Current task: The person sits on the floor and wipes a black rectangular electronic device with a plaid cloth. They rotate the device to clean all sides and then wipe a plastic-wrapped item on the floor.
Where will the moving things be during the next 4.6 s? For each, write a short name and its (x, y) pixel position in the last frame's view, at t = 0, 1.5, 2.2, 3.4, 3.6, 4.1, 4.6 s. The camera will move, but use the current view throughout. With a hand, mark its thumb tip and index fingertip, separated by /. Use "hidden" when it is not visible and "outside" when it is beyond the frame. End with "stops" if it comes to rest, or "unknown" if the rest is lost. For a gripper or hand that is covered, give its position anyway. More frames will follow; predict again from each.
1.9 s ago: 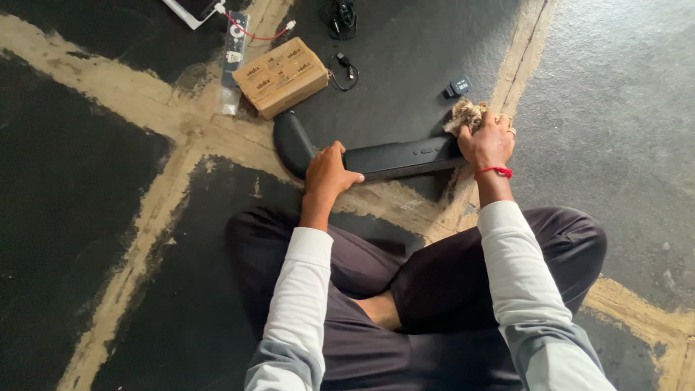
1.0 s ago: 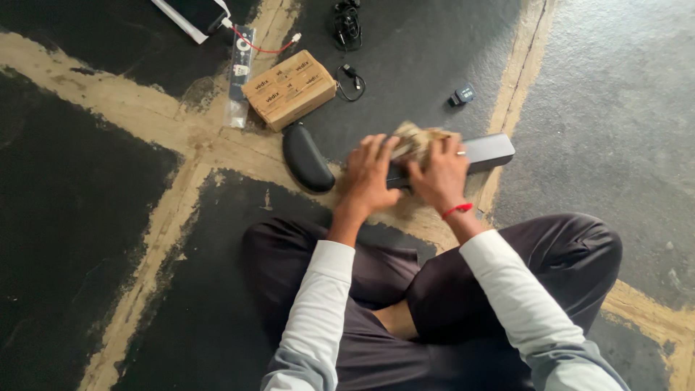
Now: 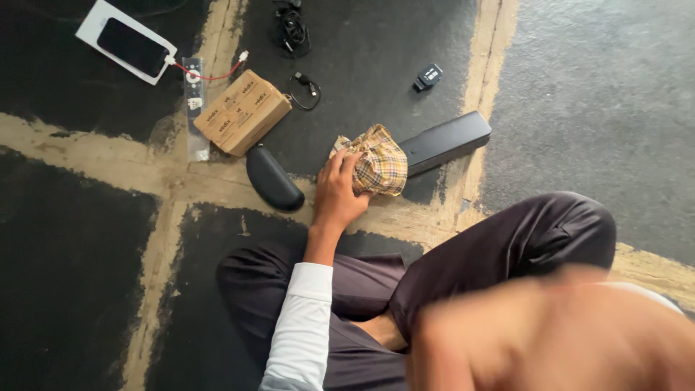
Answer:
black rectangular soundbar speaker: (415, 153) (410, 154) (408, 157) (410, 158) (412, 158) (403, 160) (402, 161)
yellow plaid cloth: (376, 161) (359, 154) (370, 156) (366, 152) (367, 154) (376, 146) (360, 157)
left hand: (368, 191)/(359, 153) (348, 186)/(322, 169) (357, 200)/(321, 179) (345, 206)/(341, 206) (349, 205)/(341, 207) (349, 210)/(337, 209) (349, 200)/(335, 204)
right hand: outside (359, 187)/(359, 145) (361, 199)/(371, 156) (354, 186)/(373, 146) (354, 192)/(372, 147) (373, 180)/(383, 139) (349, 190)/(356, 154)

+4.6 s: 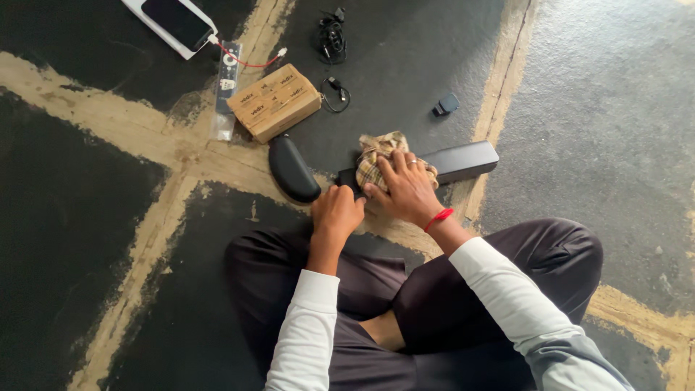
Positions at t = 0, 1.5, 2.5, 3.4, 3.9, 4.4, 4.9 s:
black rectangular soundbar speaker: (421, 169) (426, 169) (427, 168) (432, 168) (418, 173) (436, 147) (307, 111)
yellow plaid cloth: (384, 159) (368, 168) (377, 165) (390, 161) (467, 145) (536, 118) (378, 185)
left hand: (364, 199)/(349, 202) (351, 196)/(347, 197) (351, 193)/(345, 198) (370, 204)/(358, 168) (379, 192)/(377, 164) (394, 207)/(373, 173) (348, 193)/(335, 180)
right hand: (369, 187)/(381, 156) (376, 211)/(365, 180) (382, 204)/(359, 165) (375, 196)/(374, 158) (441, 156)/(460, 133) (557, 110)/(555, 103) (377, 211)/(377, 178)

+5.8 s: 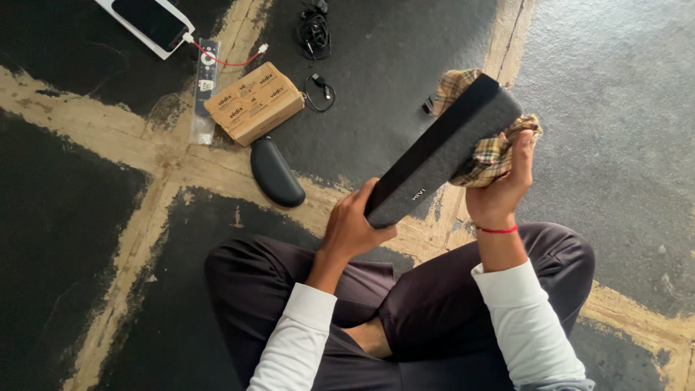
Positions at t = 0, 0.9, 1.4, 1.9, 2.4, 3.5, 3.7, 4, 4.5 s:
black rectangular soundbar speaker: (440, 150) (450, 134) (426, 140) (378, 149) (312, 173) (318, 192) (313, 194) (320, 187) (356, 135)
yellow plaid cloth: (491, 150) (422, 131) (437, 109) (458, 160) (394, 198) (379, 193) (371, 218) (377, 206) (391, 184)
left hand: (393, 226)/(379, 177) (391, 214)/(355, 169) (337, 188)/(326, 170) (286, 185)/(274, 162) (266, 171)/(273, 161) (304, 178)/(295, 164) (301, 182)/(292, 168) (311, 172)/(301, 160) (364, 182)/(355, 158)
right hand: (525, 134)/(507, 118) (442, 153)/(453, 133) (468, 139)/(458, 122) (487, 126)/(474, 111) (398, 177)/(403, 157) (367, 215)/(365, 185) (353, 249)/(353, 199) (355, 236)/(351, 200) (360, 200)/(372, 167)

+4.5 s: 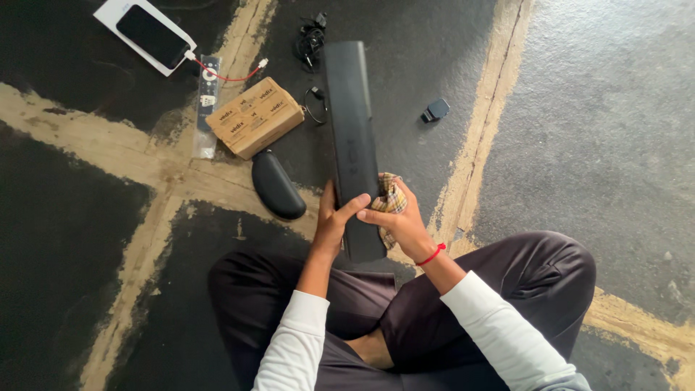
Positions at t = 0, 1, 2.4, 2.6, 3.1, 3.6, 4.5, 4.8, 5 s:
black rectangular soundbar speaker: (354, 150) (396, 175) (416, 167) (396, 165) (353, 168) (344, 180) (344, 173) stops
yellow plaid cloth: (390, 198) (463, 147) (486, 174) (470, 178) (431, 186) (434, 140) (443, 196) (450, 170) (449, 151)
left hand: (363, 196)/(353, 171) (385, 244)/(373, 188) (292, 182)/(315, 164) (299, 187)/(302, 167) (287, 192)/(279, 160) (266, 199)/(269, 166) (273, 198)/(268, 165) (284, 197)/(277, 163) (284, 199)/(272, 162)
right hand: (359, 214)/(371, 181) (505, 142)/(479, 126) (510, 141)/(498, 129) (490, 146)/(479, 132) (451, 152)/(443, 146) (456, 174)/(443, 142) (451, 149)/(443, 146) (450, 140)/(446, 139) (448, 141)/(447, 135)

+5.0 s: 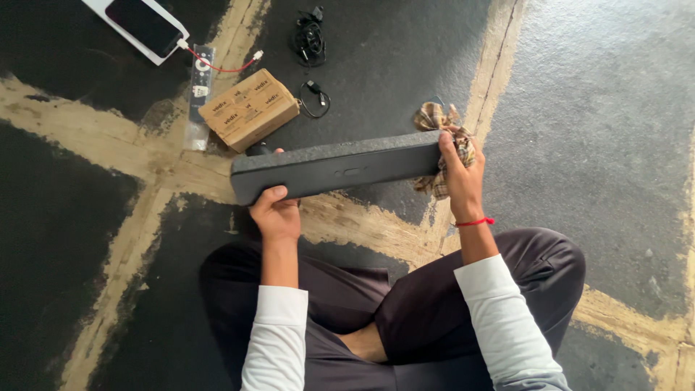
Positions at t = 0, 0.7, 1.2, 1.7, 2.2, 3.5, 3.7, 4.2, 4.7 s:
black rectangular soundbar speaker: (339, 166) (311, 183) (304, 198) (344, 168) (393, 141) (429, 144) (397, 128) (387, 122) (418, 136)
yellow plaid cloth: (445, 147) (411, 184) (368, 217) (388, 179) (417, 170) (459, 154) (406, 175) (393, 177) (441, 155)
left hand: (279, 192)/(267, 154) (241, 177)/(247, 160) (238, 188)/(276, 156) (349, 179)/(344, 162) (395, 209)/(370, 161) (373, 226)/(367, 167) (365, 219)/(347, 161) (363, 215)/(343, 158) (369, 223)/(361, 162)
right hand: (445, 136)/(443, 131) (398, 214)/(388, 178) (359, 250)/(349, 194) (359, 209)/(371, 160) (387, 176)/(411, 145) (443, 153)/(457, 140) (387, 180)/(407, 151) (372, 192)/(403, 140) (415, 159)/(423, 145)

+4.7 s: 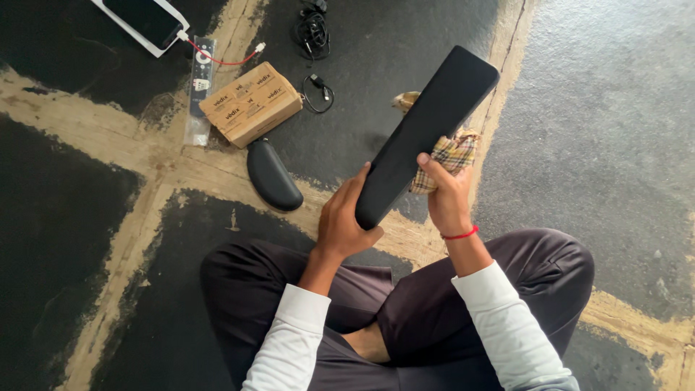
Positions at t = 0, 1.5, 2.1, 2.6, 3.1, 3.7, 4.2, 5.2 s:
black rectangular soundbar speaker: (426, 135) (466, 143) (366, 176) (341, 175) (306, 177) (323, 181) (307, 173) (315, 175)
yellow plaid cloth: (450, 154) (521, 158) (423, 190) (424, 185) (418, 146) (427, 154) (416, 144) (420, 148)
left hand: (374, 223)/(367, 161) (383, 201)/(335, 153) (357, 205)/(354, 185) (333, 195)/(320, 176) (288, 197)/(290, 194) (294, 196)/(294, 180) (287, 189)/(289, 180) (294, 189)/(298, 177)
right hand: (423, 158)/(431, 143) (507, 140)/(505, 124) (432, 165)/(418, 156) (444, 157)/(430, 149) (426, 154)/(417, 147) (450, 144)/(428, 144) (435, 147)/(414, 143) (433, 148)/(425, 144)

